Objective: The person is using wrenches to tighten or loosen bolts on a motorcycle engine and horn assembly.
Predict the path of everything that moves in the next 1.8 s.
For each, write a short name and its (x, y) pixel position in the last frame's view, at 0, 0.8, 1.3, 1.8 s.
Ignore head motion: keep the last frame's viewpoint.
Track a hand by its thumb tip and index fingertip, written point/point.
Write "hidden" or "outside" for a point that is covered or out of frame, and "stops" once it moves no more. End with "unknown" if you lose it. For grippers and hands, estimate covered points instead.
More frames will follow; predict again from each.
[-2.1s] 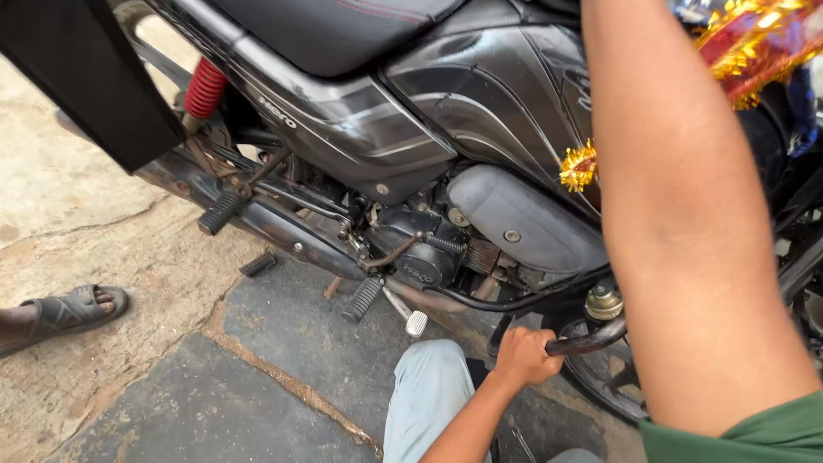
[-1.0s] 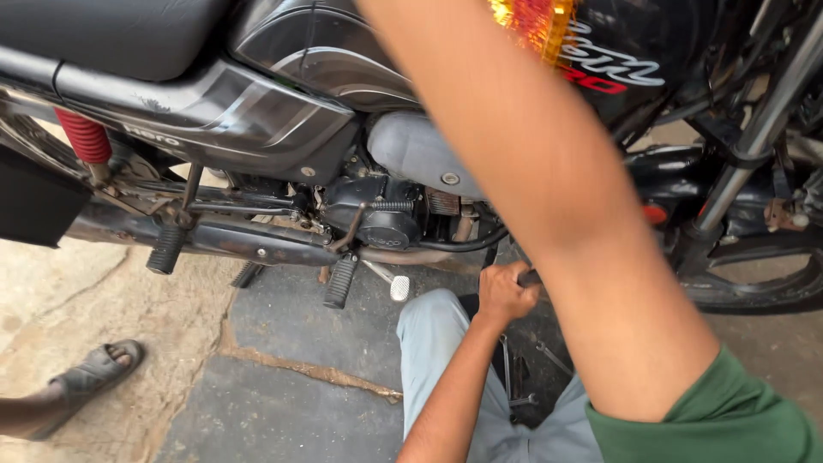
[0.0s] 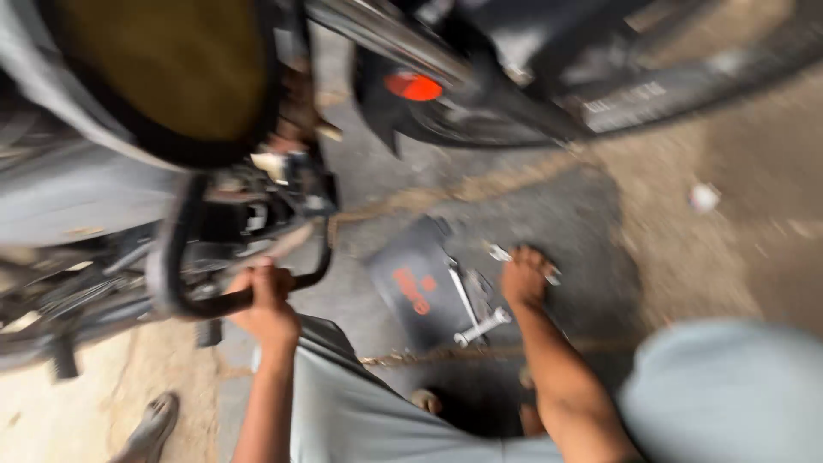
small open-end wrench: (525, 265) (360, 211) (385, 204) (396, 219)
left hand: (264, 259)/(272, 292) (301, 281)/(307, 303) (324, 259)/(322, 287) (323, 254)/(324, 281)
right hand: (510, 267)/(516, 256) (358, 232)/(354, 212) (360, 228)/(359, 209) (371, 241)/(376, 221)

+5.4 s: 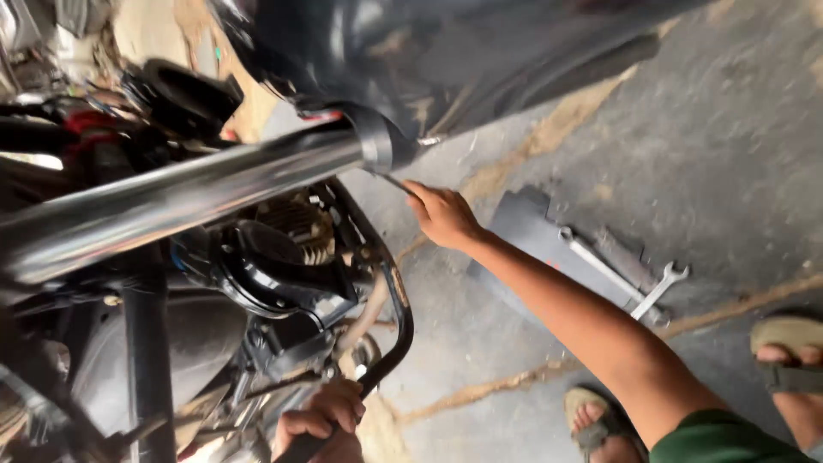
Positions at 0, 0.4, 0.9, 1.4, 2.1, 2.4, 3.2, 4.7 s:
small open-end wrench: (404, 188) (393, 189) (378, 192) (362, 194) (516, 223) (547, 243) (568, 249) (568, 249)
offset ring spanner: (610, 270) (610, 270) (610, 270) (610, 270) (610, 270) (595, 272) (553, 276) (504, 231)
right hand: (409, 206)/(399, 186) (372, 214)/(357, 198) (364, 210)/(361, 207) (364, 210)/(358, 188) (524, 233)/(521, 227) (553, 250)/(553, 239) (568, 259)/(576, 255) (480, 240)/(484, 224)

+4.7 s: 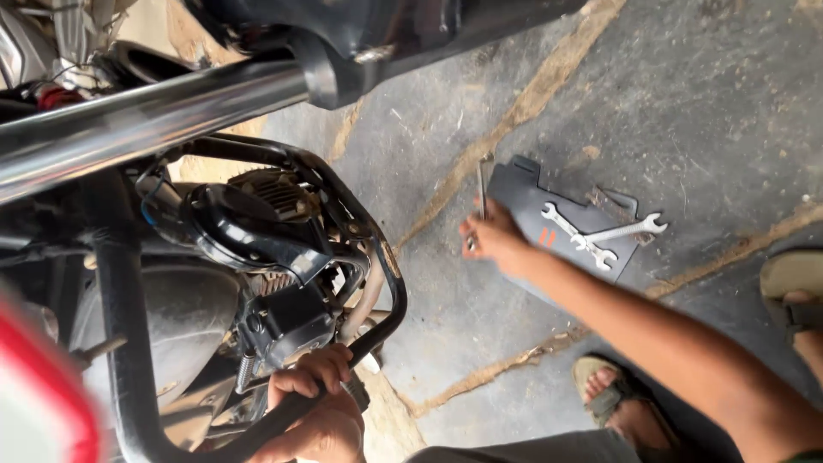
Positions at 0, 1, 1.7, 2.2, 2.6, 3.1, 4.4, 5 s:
offset ring spanner: (482, 203) (360, 185) (359, 191) (409, 202) (410, 214) (446, 211) (347, 188) (346, 200)
left hand: (257, 448)/(312, 394) (286, 413)/(307, 402) (285, 419)/(301, 408) (267, 414)/(298, 401) (273, 415)/(302, 400) (292, 404)/(307, 409) (269, 449)/(323, 388) (284, 421)/(315, 390)
right hand: (472, 229)/(476, 215) (384, 204)/(374, 200) (391, 216)/(368, 192) (438, 251)/(431, 222) (430, 244)/(435, 229) (453, 236)/(443, 212) (366, 209)/(371, 219) (374, 215)/(360, 197)

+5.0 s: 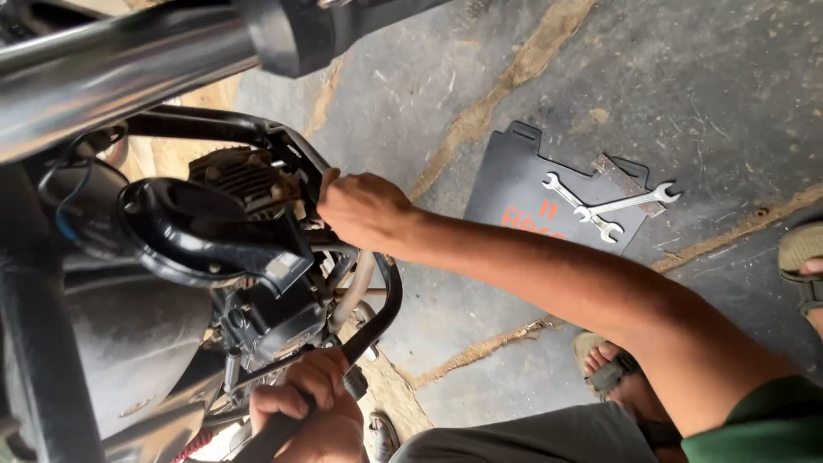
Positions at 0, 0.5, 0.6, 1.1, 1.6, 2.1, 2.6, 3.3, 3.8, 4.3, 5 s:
offset ring spanner: (321, 170) (334, 159) (329, 156) (312, 158) (331, 161) (333, 137) (513, 201) (505, 217) stops
large open-end wrench: (628, 202) (628, 202) (628, 202) (628, 202) (628, 202) (628, 202) (628, 202) (595, 173) (353, 239) (353, 254) (341, 268)
left hand: (262, 453)/(300, 401) (277, 409)/(299, 404) (292, 394)/(301, 401) (288, 395)/(300, 410) (280, 396)/(296, 415) (275, 399)/(299, 408) (259, 415)/(292, 414) outside/(286, 422) outside/(307, 439) outside/(314, 430) outside/(304, 437)
right hand: (358, 184)/(340, 163) (372, 186)/(346, 149) (369, 189)/(343, 153) (342, 197)/(338, 198) (371, 195)/(345, 160) (382, 156)/(350, 129) (523, 231)/(526, 219) (580, 177)/(578, 188) (378, 252)/(353, 222) (367, 262)/(354, 230) (366, 272)/(345, 239)

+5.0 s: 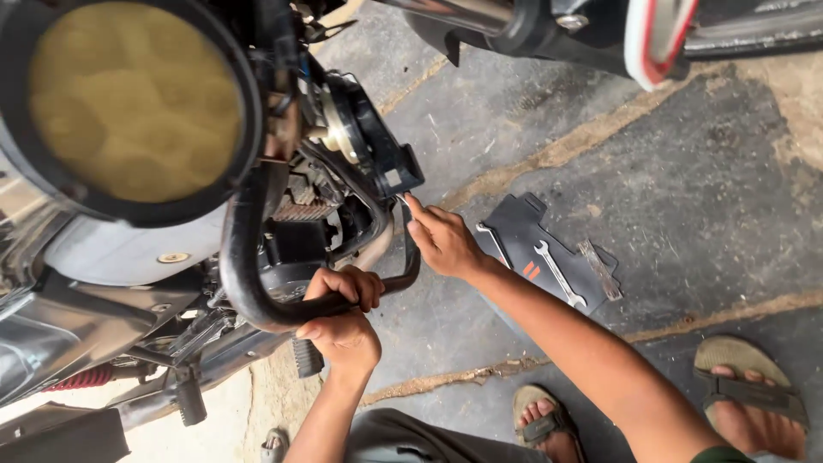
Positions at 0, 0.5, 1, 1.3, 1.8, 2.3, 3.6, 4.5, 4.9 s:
large open-end wrench: (410, 205) (409, 208) (439, 198) (405, 207) (396, 208) (412, 211) (439, 189) (420, 207) (412, 211)
left hand: (303, 342)/(349, 300) (298, 349)/(347, 305) (294, 350)/(346, 306) (290, 350)/(343, 304) (289, 352)/(340, 306) (286, 357)/(342, 309) (306, 338)/(357, 298) stops
right hand: (412, 225)/(407, 195) (415, 222)/(407, 194) (445, 210)/(440, 194) (416, 219)/(409, 195) (415, 214)/(403, 200) (422, 193)/(417, 207) (438, 197)/(431, 180) (421, 218)/(428, 227) (417, 231)/(417, 208)

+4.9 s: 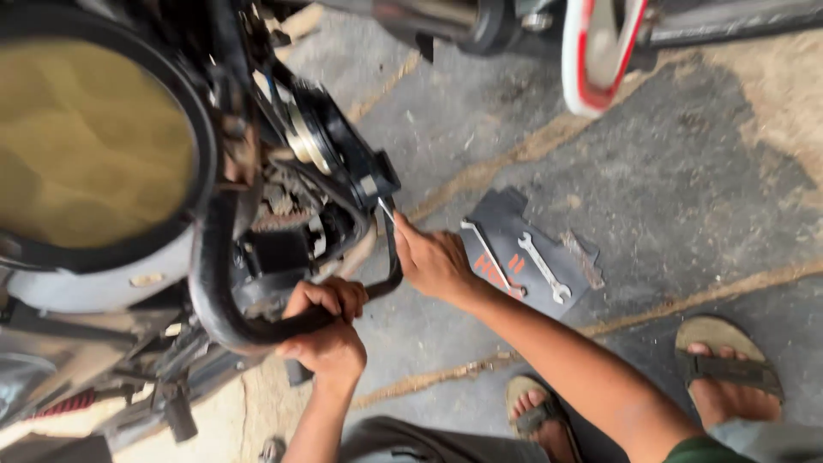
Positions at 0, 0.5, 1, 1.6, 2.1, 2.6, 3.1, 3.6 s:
large open-end wrench: (390, 213) (405, 198) (395, 210) hidden hidden hidden hidden hidden
left hand: (273, 359)/(330, 308) (280, 361)/(333, 309) (277, 355)/(333, 308) (285, 362)/(338, 312) (294, 354)/(341, 306) (301, 342)/(342, 294) (301, 321)/(339, 285) (305, 320)/(343, 285)
right hand: (397, 234)/(396, 210) (412, 204)/(397, 180) (405, 226)/(398, 198) (412, 188)/(414, 179) (383, 128)/(381, 122) (362, 101)/(359, 86) (368, 156)/(367, 147) (369, 170)/(372, 167)

